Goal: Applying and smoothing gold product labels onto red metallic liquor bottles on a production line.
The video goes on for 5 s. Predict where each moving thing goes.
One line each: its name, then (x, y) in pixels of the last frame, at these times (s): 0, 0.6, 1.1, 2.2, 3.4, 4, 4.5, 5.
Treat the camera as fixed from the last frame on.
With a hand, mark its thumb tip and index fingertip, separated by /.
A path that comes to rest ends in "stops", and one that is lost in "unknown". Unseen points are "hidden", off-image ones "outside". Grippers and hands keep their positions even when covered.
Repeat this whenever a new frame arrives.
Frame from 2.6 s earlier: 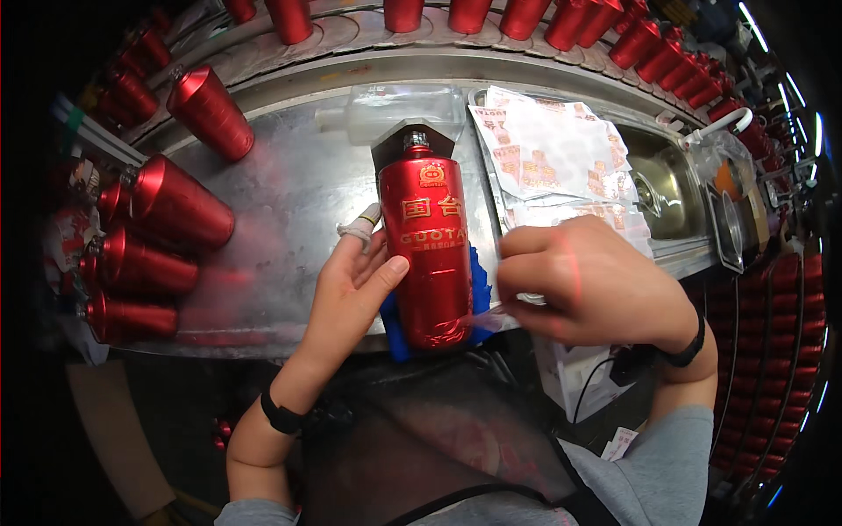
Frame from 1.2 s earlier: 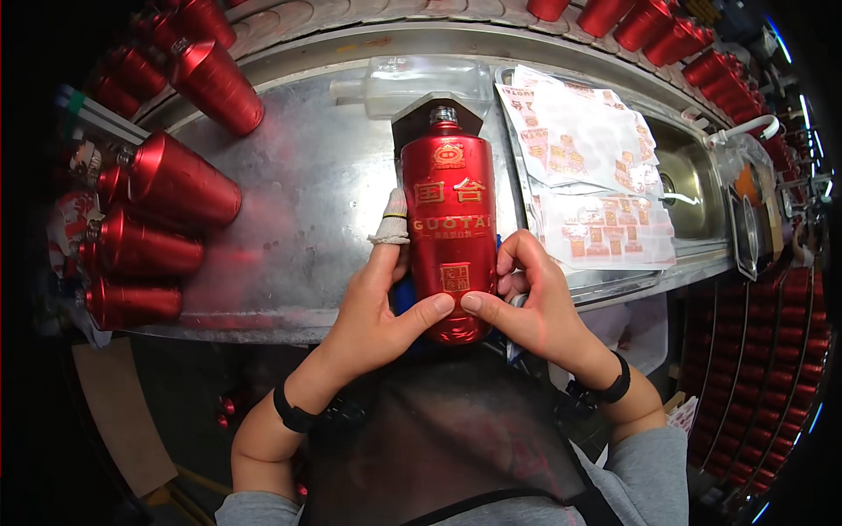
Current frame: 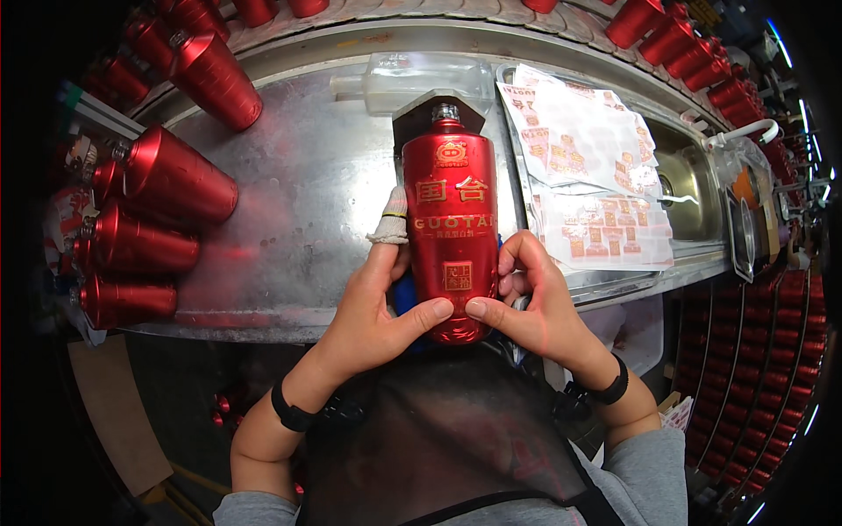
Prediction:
right hand: (468, 308)/(504, 274) (466, 308)/(503, 274) (465, 306)/(505, 275) (458, 281)/(509, 268) (478, 302)/(505, 278) (480, 276)/(511, 269) (474, 265)/(512, 268) (547, 238)/(544, 225)

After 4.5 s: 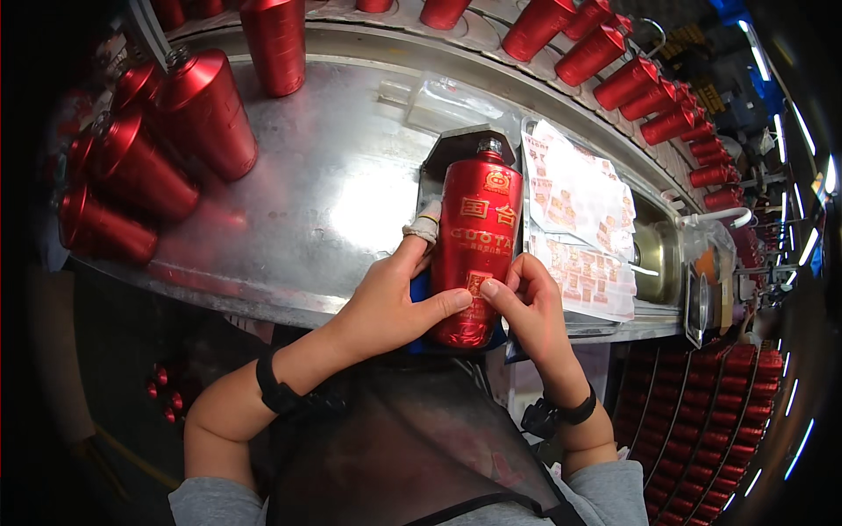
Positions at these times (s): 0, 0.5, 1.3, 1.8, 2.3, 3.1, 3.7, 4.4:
small blue squeegee: hidden (540, 290) (481, 321) (453, 322) (511, 315) (518, 323) (522, 322) (467, 280)
left hand: (469, 297)/(443, 209) (471, 316)/(437, 213) (455, 306)/(436, 210) (440, 290)/(436, 212) (437, 291)/(427, 211) (438, 309)/(450, 274) (437, 338)/(448, 310) (415, 345)/(416, 317)
right hand: (483, 281)/(513, 291) (547, 270)/(545, 260) (501, 340)/(495, 328) (459, 361)/(446, 344) (502, 323)/(516, 310) (512, 318)/(531, 312) (515, 318)/(533, 311) (476, 317)/(477, 305)

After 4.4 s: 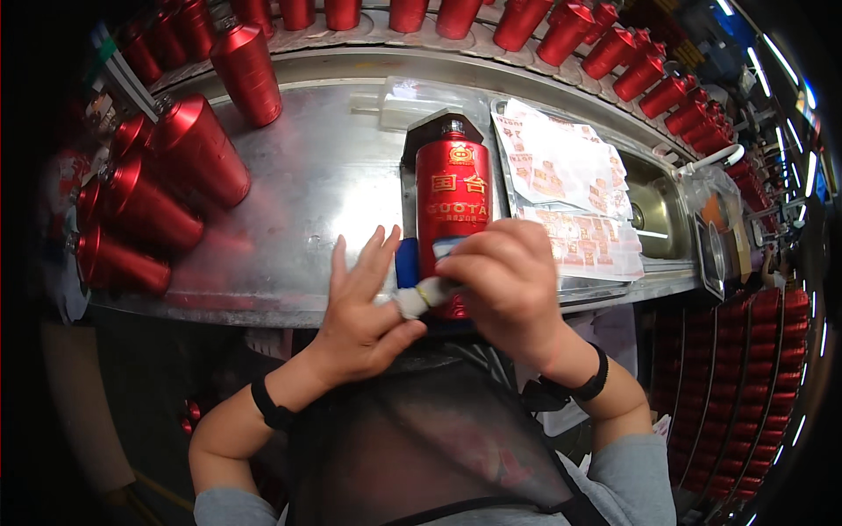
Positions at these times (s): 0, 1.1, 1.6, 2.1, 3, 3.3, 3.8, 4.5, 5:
red bottle with gold labels: (453, 213) (460, 223) (457, 229) (174, 347) (229, 452) (232, 448) (223, 443) stops
small blue squeegee: (451, 249) (531, 270) hidden hidden hidden hidden hidden hidden hidden
green cucumber piece: hidden hidden hidden hidden (80, 270) (80, 270) (80, 270) (66, 282) hidden
left hand: (418, 324)/(416, 298) (428, 176)/(431, 153) (476, 126)/(484, 152) (127, 305)/(133, 270) (226, 443)/(224, 449) (231, 443)/(231, 455) (93, 323)/(79, 325) (70, 293)/(63, 290) (115, 484)/(84, 432)
right hand: (468, 284)/(463, 269) (523, 266)/(530, 251) (469, 306)/(499, 247) (411, 297)/(356, 223) (409, 161)/(385, 122) (366, 199)/(339, 157) (384, 205)/(367, 159) (413, 182)/(411, 139) (412, 174)/(406, 136)

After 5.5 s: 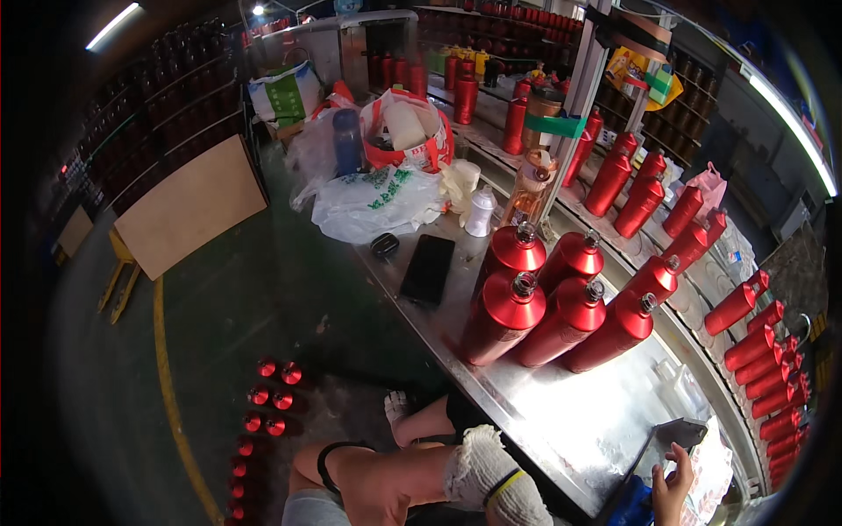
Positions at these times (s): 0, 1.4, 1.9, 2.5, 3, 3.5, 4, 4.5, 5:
green cucumber piece: hidden hidden (441, 346) (359, 226) (396, 262) hidden hidden hidden hidden
left hand: outside outside/(506, 516) (405, 357)/(361, 312) (361, 230)/(343, 216) (375, 294)/(361, 275) (489, 451)/(487, 436) (449, 460)/(449, 440) (479, 444)/(478, 440) (533, 478)/(525, 470)
right hand: (657, 466)/(676, 442) (652, 467)/(670, 439) (654, 463)/(672, 438) (650, 459)/(668, 439) (646, 461)/(664, 441) outside (578, 513)/(572, 521) outside outside

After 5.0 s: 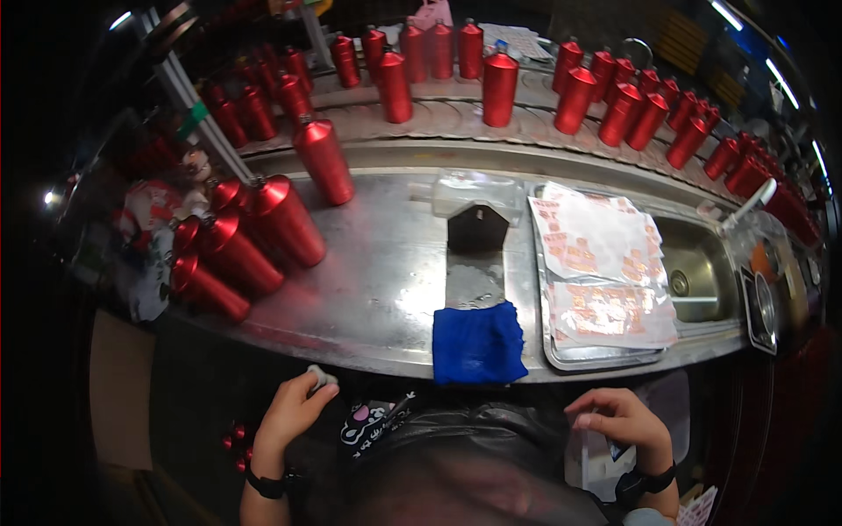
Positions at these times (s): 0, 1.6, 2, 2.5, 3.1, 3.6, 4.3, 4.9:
small blue squeegee: hidden hidden hidden hidden hidden (487, 182) (561, 114) (591, 136)
plain red metallic bottle: (324, 160) (368, 158) (465, 292) (463, 306) (435, 289) (413, 291) (404, 292) (400, 281)
plain red metallic bottle: hidden (427, 75) (427, 75) (427, 75) (427, 75) (427, 75) (527, 106) (560, 119)
left hand: (334, 390)/(331, 385) (359, 169)/(314, 134) (474, 245)/(453, 213) (468, 285)/(446, 247) (442, 284)/(422, 248) (412, 288)/(409, 260) (402, 304)/(407, 277) (398, 291)/(407, 272)
right hand: (580, 422)/(570, 411) (541, 363)/(538, 345) (485, 376)/(506, 298) (462, 396)/(504, 304) (464, 360)/(476, 291) (458, 147)/(472, 122) (540, 86)/(583, 83) (574, 103)/(609, 107)

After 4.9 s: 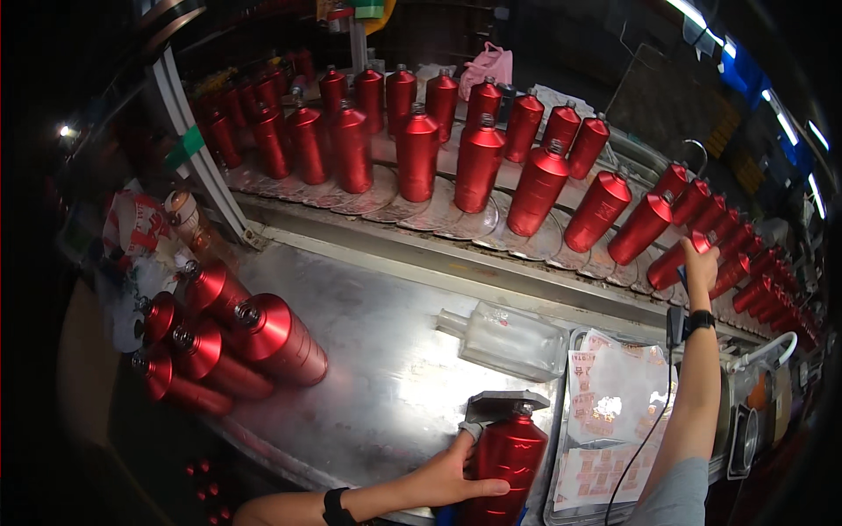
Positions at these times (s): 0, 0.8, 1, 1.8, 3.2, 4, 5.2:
small blue squeegee: (684, 276) (359, 269) (319, 270) (408, 175) hidden (442, 182) (442, 181)
plain red metallic bottle: (507, 469) (446, 460) (429, 456) (343, 416) stops
plain red metallic bottle: (676, 262) (352, 243) (323, 250) (261, 234) stops
plain red metallic bottle: (417, 155) (417, 155) (417, 155) (387, 163) (429, 150) (429, 150) hidden
plain red metallic bottle: (308, 145) (308, 145) (308, 145) (308, 145) (308, 145) (418, 167) (520, 186)
plain red metallic bottle: hidden hidden hidden (233, 142) (233, 142) (233, 142) (365, 152)
plain red metallic bottle: hidden hidden hidden hidden (208, 144) (208, 144) (329, 152)
left hand: (506, 484)/(490, 432) (420, 467)/(421, 419) (398, 461)/(403, 417) (283, 216)/(247, 186) (247, 192)/(213, 168) (319, 215)/(299, 181) (384, 131)/(373, 126)
right hand: (682, 237)/(707, 249) (315, 236)/(353, 193) (286, 243)/(317, 205) (385, 149)/(433, 132) (388, 136)/(409, 108) (426, 152)/(464, 146) (427, 147)/(467, 140)

